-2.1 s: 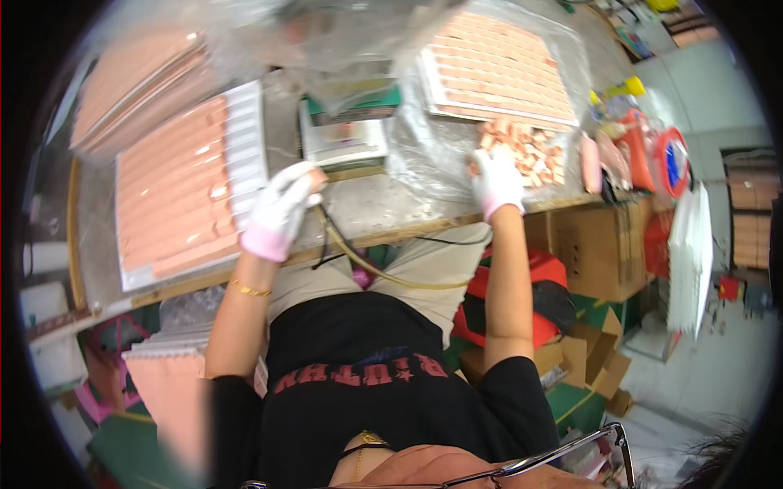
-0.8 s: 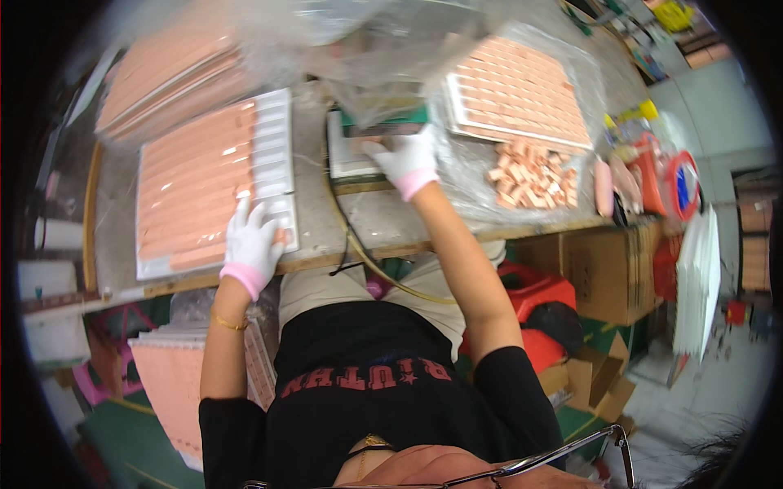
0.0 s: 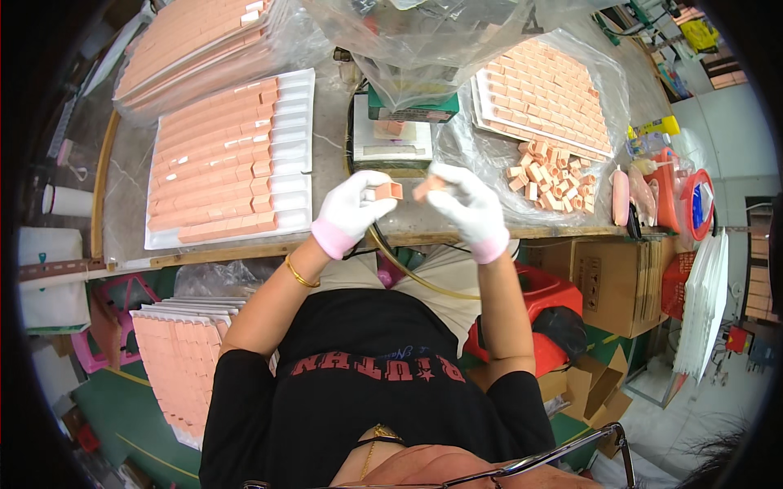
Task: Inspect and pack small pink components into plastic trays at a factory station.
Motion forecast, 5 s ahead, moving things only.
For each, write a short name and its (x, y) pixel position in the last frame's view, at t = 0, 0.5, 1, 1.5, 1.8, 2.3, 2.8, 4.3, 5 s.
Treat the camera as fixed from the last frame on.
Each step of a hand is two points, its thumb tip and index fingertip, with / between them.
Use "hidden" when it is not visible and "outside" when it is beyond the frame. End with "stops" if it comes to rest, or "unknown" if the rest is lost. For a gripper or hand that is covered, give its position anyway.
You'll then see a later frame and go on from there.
pink square tube shell: (388, 191) (377, 196) (394, 127) (393, 127) (393, 127) (393, 127) (393, 127) hidden hidden
small pink insert: (428, 187) (384, 192) hidden hidden hidden hidden hidden hidden hidden
pink square tube shell: (264, 221) (264, 221) (273, 217) (279, 211) (366, 194) (383, 204) (410, 169) hidden hidden
small pink insert: hidden hidden hidden (521, 183) (392, 182) (401, 193) (420, 166) hidden hidden
pink square tube shell: hidden hidden hidden hidden (250, 221) (250, 221) (250, 221) (392, 175) (405, 128)
left hand: (391, 204)/(389, 182) (382, 224)/(377, 175) (265, 226)/(270, 209) (275, 221)/(276, 199) (372, 206)/(365, 187) (391, 219)/(383, 195) (351, 217)/(349, 188) (386, 188)/(388, 155) (362, 126)/(344, 90)
right hand: (432, 200)/(432, 173) (386, 213)/(387, 187) (399, 139)/(409, 125) (517, 185)/(523, 178) (395, 193)/(400, 171) (397, 202)/(403, 181) (409, 181)/(418, 162) (402, 194)/(399, 164) (401, 137)/(413, 135)

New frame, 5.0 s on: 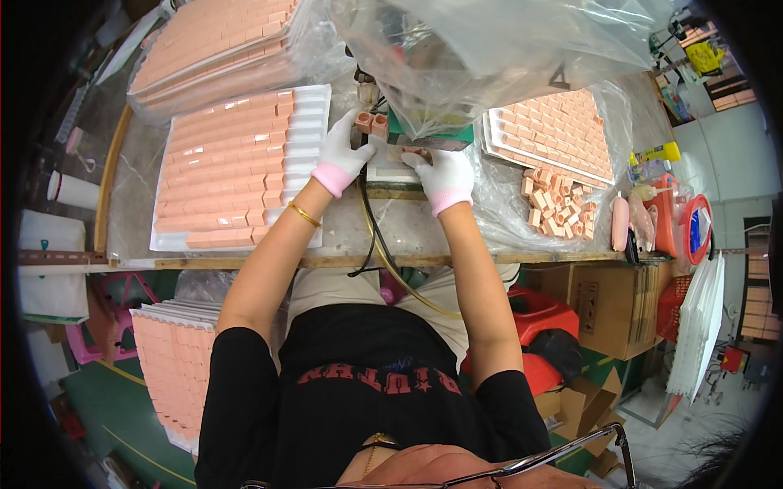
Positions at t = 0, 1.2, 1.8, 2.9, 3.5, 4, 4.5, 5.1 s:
bunch of assembled pink tubes: (372, 123) (384, 160) (168, 390) hidden hidden hidden hidden hidden
pair of assembled pink tubes: hidden (409, 172) (334, 187) (261, 306) (187, 439) (191, 439) hidden hidden
left hand: (370, 146)/(354, 110) (392, 171)/(389, 148) (178, 381)/(168, 376) (198, 336)/(210, 325) (174, 432)/(180, 429) (183, 445)/(186, 439) (175, 438)/(176, 437) (201, 238)/(195, 235)
right hand: (408, 160)/(419, 158) (395, 188)/(407, 152) (333, 212)/(324, 168) (272, 325)/(240, 289) (262, 322)/(232, 286) (268, 310)/(246, 273) (277, 300)/(258, 264) (411, 252)/(417, 214)

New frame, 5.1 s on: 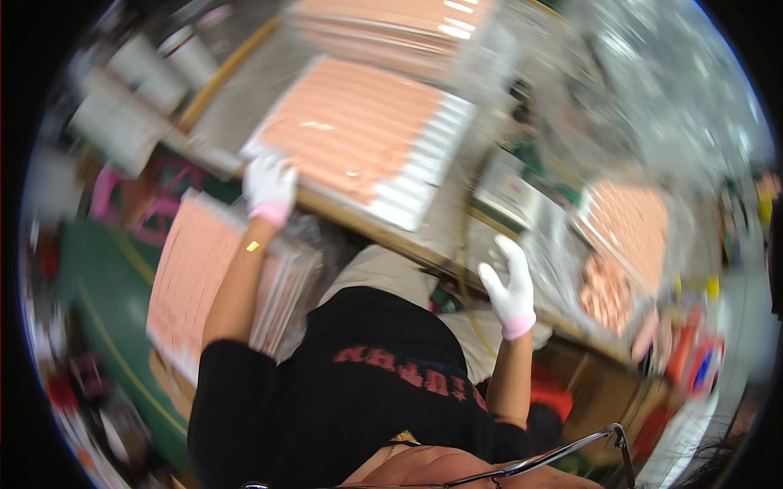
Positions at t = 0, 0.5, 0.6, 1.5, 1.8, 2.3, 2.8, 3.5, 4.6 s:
pink square tube shell: hidden (284, 175) (290, 175) (478, 224) (520, 195) (505, 182) (505, 182) hidden hidden
small pink insert: hidden (583, 260) (581, 256) (485, 226) hidden hidden hidden hidden hidden
pink square tube shell: hidden hidden hidden (401, 208) (403, 201) (405, 189) (479, 221) (512, 190) (510, 183)
small pink insert: hidden hidden hidden hidden hidden (584, 247) (497, 219) hidden hidden
pink square tube shell: hidden hidden hidden hidden hidden hidden (378, 202) (381, 205) (484, 240)
left hand: (286, 171)/(280, 167) (297, 175)/(285, 170) (301, 178)/(291, 167) (461, 216)/(479, 219) (408, 223)/(420, 195) (398, 199)/(398, 183) (476, 235)/(474, 218) (374, 210)/(384, 193) (476, 228)/(480, 216)
right hand: (478, 267)/(496, 238) (584, 267)/(593, 262) (584, 265)/(587, 262) (473, 242)/(490, 213) (507, 201)/(517, 196) (576, 248)/(585, 251) (489, 231)/(499, 211) (510, 188)/(518, 184) (487, 251)/(487, 226)

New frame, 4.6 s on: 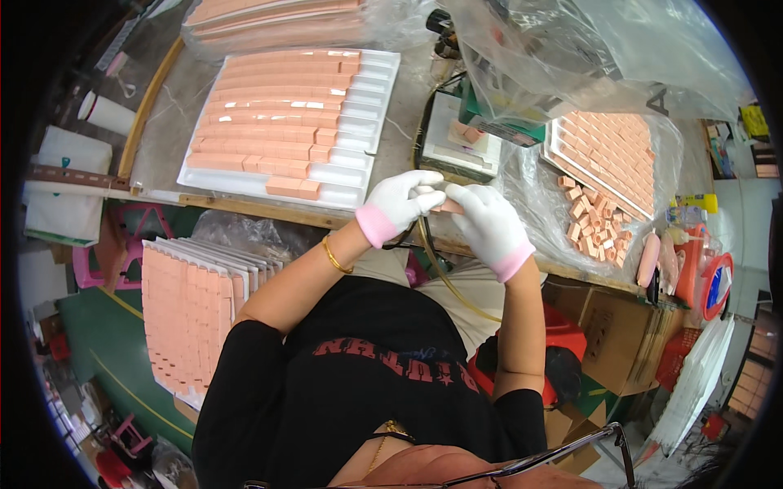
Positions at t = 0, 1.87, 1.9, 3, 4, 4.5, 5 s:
pink square tube shell: (448, 205) (469, 137) (469, 137) hidden hidden hidden hidden
pink square tube shell: (311, 189) (425, 182) (423, 182) (501, 154) (467, 134) hidden hidden
small pink insert: hidden (566, 193) (565, 193) (503, 151) hidden hidden hidden
bunch of assembled pink tubes: hidden hidden hidden (461, 134) (434, 107) (426, 152) (163, 336)
assembled pink tube: hidden hidden hidden hidden hidden (460, 164) (460, 192)
left hand: (438, 192)/(442, 177) (421, 196)/(421, 174) (420, 196)/(420, 174) (433, 147)/(430, 106) (439, 124)/(434, 98) (435, 167)/(432, 136) (179, 333)/(162, 325)
right hand: (456, 215)/(449, 189) (563, 194)/(568, 191) (563, 197)/(568, 192) (486, 166)/(497, 153) (464, 145)/(472, 130) (456, 179)/(453, 155) (459, 198)/(452, 191)

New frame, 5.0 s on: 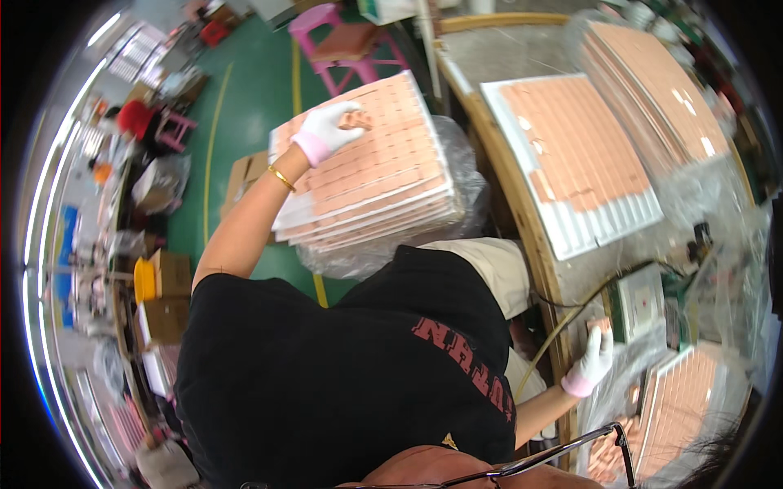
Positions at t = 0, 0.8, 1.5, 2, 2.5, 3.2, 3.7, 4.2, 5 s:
bunch of assembled pink tubes: (356, 120) (283, 185) hidden hidden hidden hidden hidden hidden hidden
assembled pink tube: (599, 325) (599, 318) (503, 255) (301, 190) hidden hidden hidden hidden hidden
pink square tube shell: hidden hidden hidden hidden hidden (538, 170) (603, 299) (599, 305) hidden
small pink insert: hidden hidden hidden hidden hidden (629, 392) (619, 309) (606, 309) hidden
left hand: (362, 136)/(359, 116) (283, 190)/(284, 171) (491, 249)/(499, 250) (308, 198)/(301, 182) (496, 164)/(499, 149) (534, 181)/(542, 163) (603, 287)/(603, 299) (599, 289)/(602, 301) (547, 214)/(553, 197)
right hand: (596, 328)/(596, 319) (595, 324)/(599, 312) (496, 267)/(514, 238) (536, 257)/(554, 232) (561, 307)/(583, 294) (623, 394)/(632, 390) (608, 317)/(625, 308) (591, 308)/(613, 301) (613, 408)/(618, 415)

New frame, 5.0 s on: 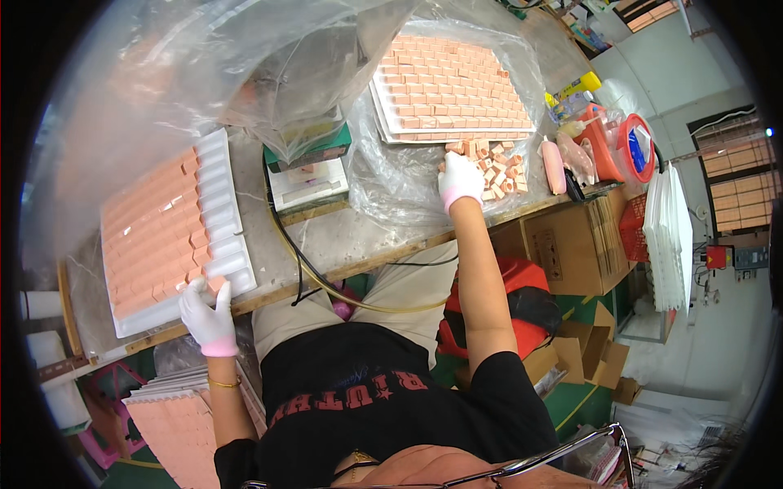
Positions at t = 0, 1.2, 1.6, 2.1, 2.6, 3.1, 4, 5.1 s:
pink square tube shell: (217, 285) (320, 166) (308, 166) hidden hidden hidden hidden hidden
pink square tube shell: hidden (202, 254) (228, 227) (325, 215) (325, 165) hidden hidden hidden
small pink insert: hidden hidden (436, 181) (335, 211) hidden hidden hidden hidden
pink square tube shell: hidden hidden hidden (195, 274) (205, 233) (245, 211) (348, 172) hidden
small pink insert: hidden hidden hidden hidden hidden (450, 156) (358, 166) hidden
left hand: (222, 285)/(204, 279) (202, 265)/(196, 253) (230, 242)/(226, 221) (321, 228)/(318, 201) (204, 241)/(200, 225) (243, 217)/(246, 198) (269, 223)/(262, 199) (301, 200)/(317, 192)
right hand: (439, 171)/(449, 162) (328, 164)/(339, 142) (433, 183)/(441, 179) (335, 230)/(326, 209) (328, 166)/(343, 157) (452, 160)/(459, 155) (337, 186)/(345, 172) (358, 183)/(353, 160)

